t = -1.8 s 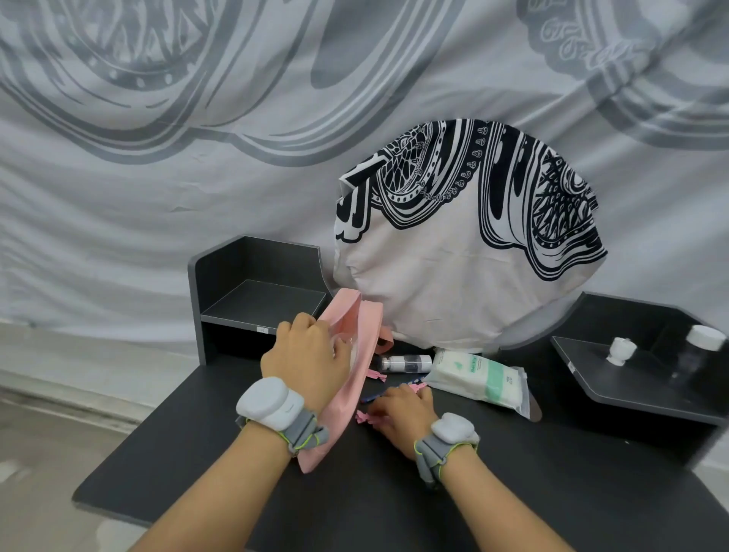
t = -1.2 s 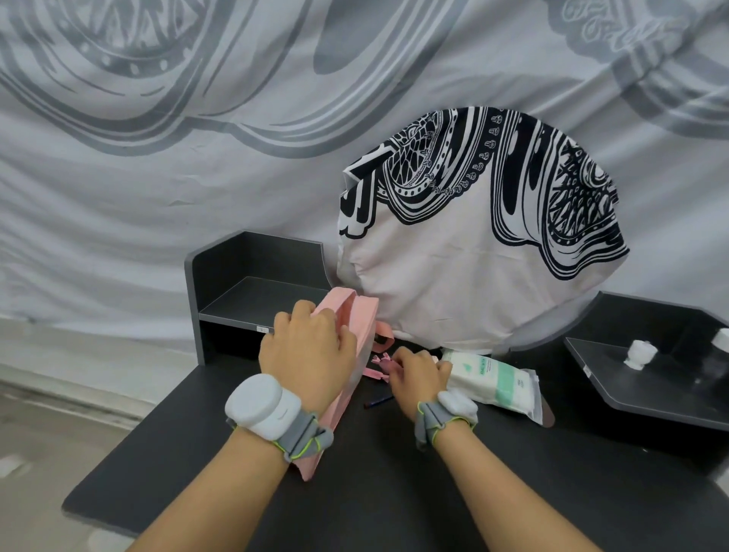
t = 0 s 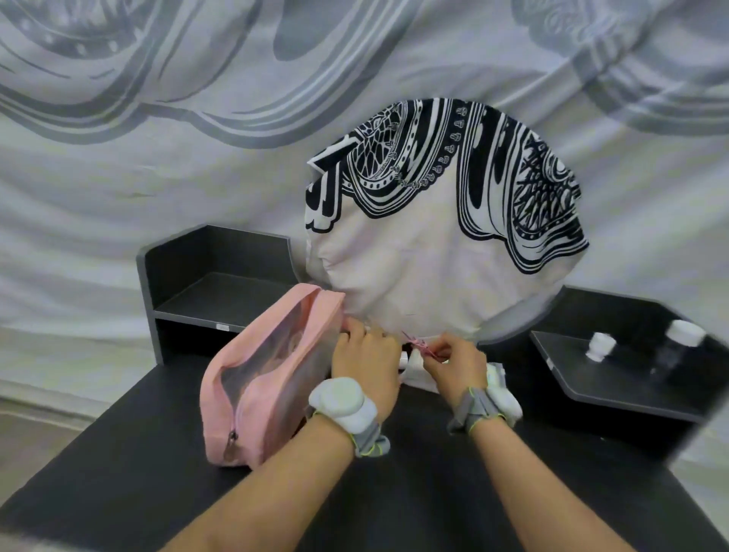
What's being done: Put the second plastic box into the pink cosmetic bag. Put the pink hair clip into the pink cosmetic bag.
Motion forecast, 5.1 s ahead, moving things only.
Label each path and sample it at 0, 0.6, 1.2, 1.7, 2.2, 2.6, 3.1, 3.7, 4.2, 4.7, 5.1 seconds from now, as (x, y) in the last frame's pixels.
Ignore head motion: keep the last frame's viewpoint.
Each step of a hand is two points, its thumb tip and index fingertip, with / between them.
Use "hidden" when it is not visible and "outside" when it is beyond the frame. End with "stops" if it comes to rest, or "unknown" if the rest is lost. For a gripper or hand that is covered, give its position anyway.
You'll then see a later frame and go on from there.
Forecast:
pink cosmetic bag: (271, 378) (271, 378) (271, 378) (342, 374) (326, 380) (324, 380) (314, 387) (315, 393) (321, 400) (320, 401) (321, 393)
pink hair clip: (419, 345) (448, 369) (413, 347) (390, 318) (343, 344) (345, 345) (344, 351) (327, 364) (335, 367) hidden hidden
pink hair clip: hidden (408, 392) (355, 309) hidden hidden hidden hidden hidden hidden hidden hidden
left hand: (385, 361)/(386, 351) (386, 425)/(385, 410) (351, 303)/(340, 304) (331, 332)/(322, 335) (309, 337)/(315, 340) (306, 348)/(322, 336) (292, 337)/(305, 334) (283, 338)/(304, 339) (300, 342)/(314, 339) (287, 343)/(304, 342) (285, 337)/(302, 333)
right hand: (420, 357)/(423, 357) (452, 379)/(455, 382) (409, 355)/(418, 360) (385, 333)/(394, 331) (356, 355)/(349, 350) (361, 357)/(352, 352) (357, 363)/(351, 360) (341, 360)/(331, 356) (338, 368)/(318, 353) (309, 374)/(314, 363) (322, 364)/(307, 356)

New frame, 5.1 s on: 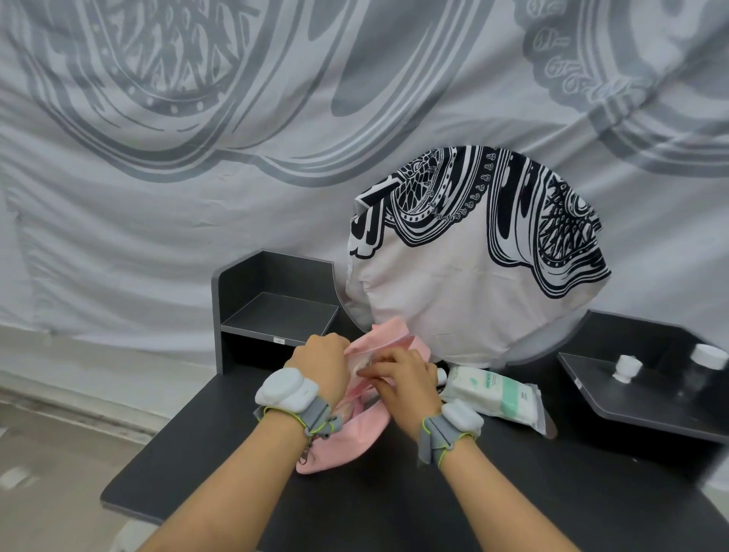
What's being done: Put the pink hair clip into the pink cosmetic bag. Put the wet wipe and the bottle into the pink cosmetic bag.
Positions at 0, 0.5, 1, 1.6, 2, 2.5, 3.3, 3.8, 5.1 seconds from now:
pink cosmetic bag: (362, 404) (356, 380) (359, 381) (396, 413) (406, 430) (407, 421) (400, 425) (401, 426) (421, 428)
blue patterned pencil: (404, 403) (404, 403) (417, 383) (442, 342) (422, 373) (399, 381) (415, 428) stops
white and green wet wipe pack: (496, 396) (496, 396) (496, 396) (496, 396) (496, 396) (496, 396) (476, 389) (488, 371) (430, 356)
left hand: (338, 350)/(351, 347) (320, 349)/(334, 343) (328, 361)/(335, 350) (372, 360)/(371, 362) (390, 371)/(390, 371) (386, 379)/(377, 372) (411, 357)/(409, 357) (403, 345)/(403, 317) (398, 329)/(400, 305)
right hand: (369, 374)/(355, 367) (436, 382)/(413, 371) (398, 426)/(399, 430) (446, 344)/(436, 335) (424, 392)/(410, 390) (451, 374)/(423, 369) (483, 402)/(479, 358) (498, 393)/(494, 356) (422, 348)/(431, 339)

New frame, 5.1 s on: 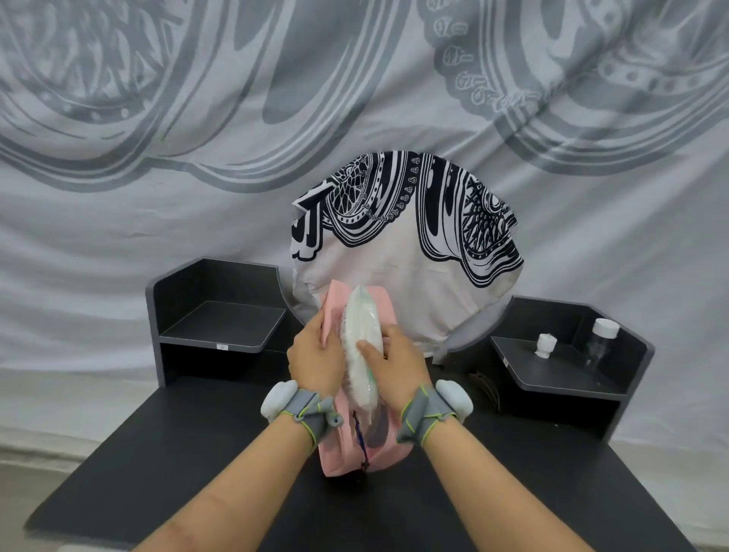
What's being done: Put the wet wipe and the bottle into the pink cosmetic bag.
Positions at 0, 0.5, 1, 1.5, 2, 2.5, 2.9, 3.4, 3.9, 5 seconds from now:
pink cosmetic bag: (359, 415) (355, 414) (349, 394) (345, 381) (356, 384) (356, 385) (358, 387) stops
white and green wet wipe pack: (362, 347) (360, 352) (347, 353) (332, 353) (338, 351) (356, 374) stops
small bottle with white label: (388, 362) (388, 362) (388, 362) (388, 362) (388, 362) (388, 362) (395, 361) (407, 357) (365, 320) (366, 362)
left hand: (334, 325)/(337, 302) (343, 332)/(340, 299) (320, 334)/(325, 325) (310, 347)/(312, 312) (329, 356)/(325, 311) (318, 355)/(323, 311) (324, 348)/(333, 324) (327, 350)/(334, 331) (331, 342)/(338, 339) (346, 352)/(346, 345)
right hand: (355, 341)/(366, 332) (359, 351)/(371, 336) (345, 395)/(348, 372) (336, 377)/(325, 365) (343, 395)/(325, 370) (416, 356)/(398, 345) (385, 365)/(397, 368) (397, 359)/(407, 354) (363, 323)/(379, 316) (464, 391)/(467, 381)

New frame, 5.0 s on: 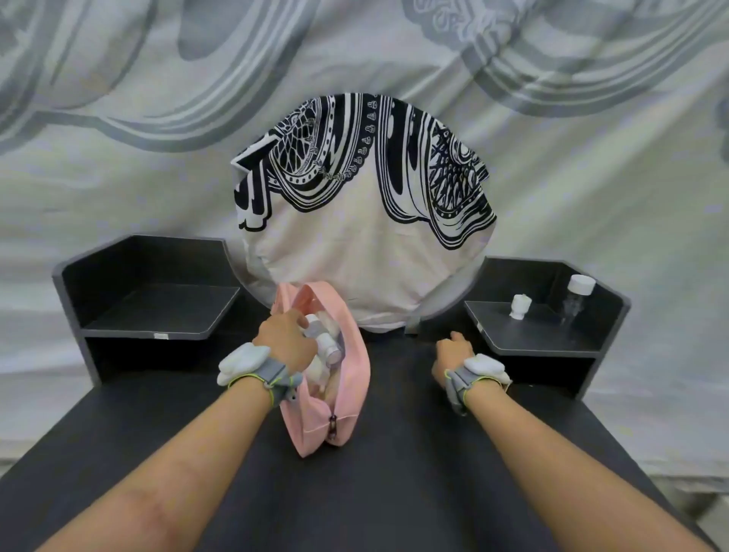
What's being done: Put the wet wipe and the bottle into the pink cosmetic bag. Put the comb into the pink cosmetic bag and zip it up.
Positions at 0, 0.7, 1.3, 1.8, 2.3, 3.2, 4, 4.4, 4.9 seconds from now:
pink cosmetic bag: (326, 370) (336, 373) (334, 371) (326, 384) (322, 379) (356, 396) (364, 384) stops
brown comb-like hair clip: hidden (448, 344) (381, 280) (310, 321) (308, 339) hidden (391, 353) stops
left hand: (306, 330)/(306, 323) (308, 332)/(310, 325) (300, 330)/(307, 323) (299, 327)/(298, 315) (286, 332)/(282, 293) (326, 392)/(334, 345) (306, 360)/(275, 385) (300, 383)/(290, 403) (296, 401)/(284, 424)
right hand: (437, 360)/(440, 349) (444, 366)/(447, 360) (386, 298)/(376, 286) (324, 336)/(311, 320) (325, 346)/(298, 329) (315, 389)/(304, 389) (301, 379)/(289, 365) stops

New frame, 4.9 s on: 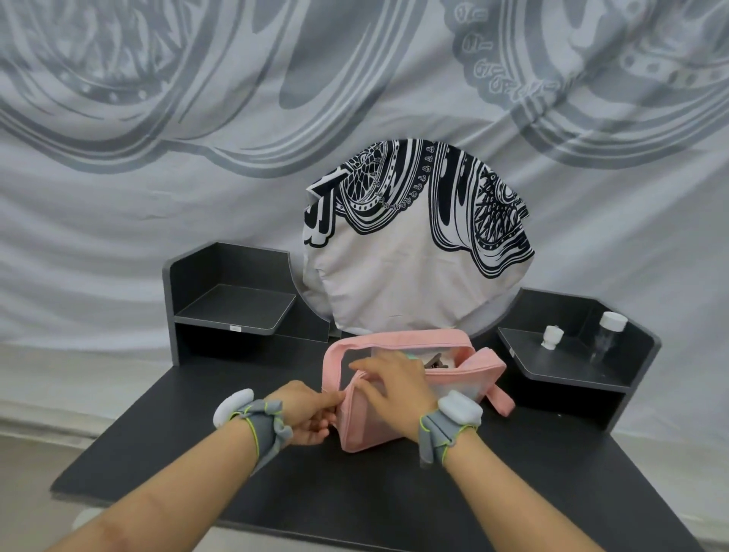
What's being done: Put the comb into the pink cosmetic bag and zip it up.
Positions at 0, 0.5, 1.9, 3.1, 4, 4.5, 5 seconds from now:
left hand: (350, 395)/(339, 412) (334, 386)/(337, 402) (348, 377)/(347, 375) (354, 348)/(351, 350) (383, 346)/(385, 344) (367, 347)/(380, 342) (425, 378)/(430, 346)
right hand: (356, 375)/(347, 360) (356, 379)/(344, 368) (353, 363)/(348, 366) (371, 350)/(370, 349) (405, 351)/(408, 359) (435, 347)/(434, 359) (456, 361)/(455, 369)

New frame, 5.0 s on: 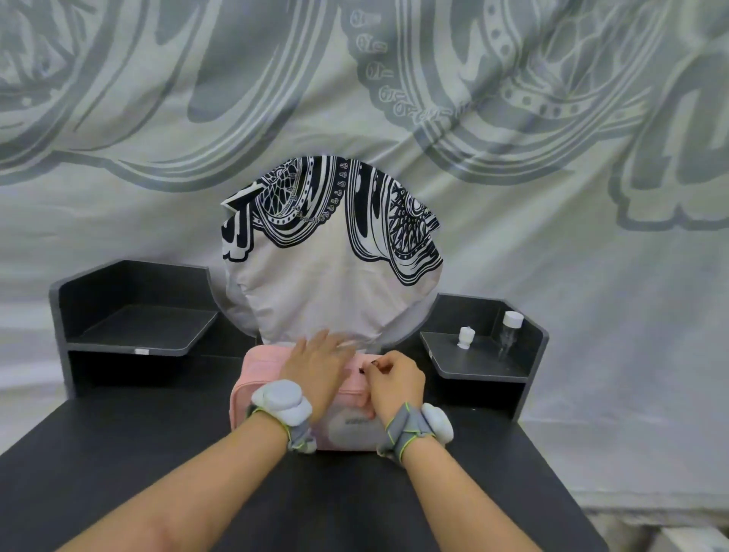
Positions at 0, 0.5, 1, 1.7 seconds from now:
left hand: (340, 386)/(346, 354) (335, 379)/(340, 371) (316, 368)/(312, 383) (380, 372)/(379, 383)
right hand: (367, 367)/(366, 375) (364, 369)/(366, 381) (404, 369)/(401, 373) (405, 378)/(408, 384)

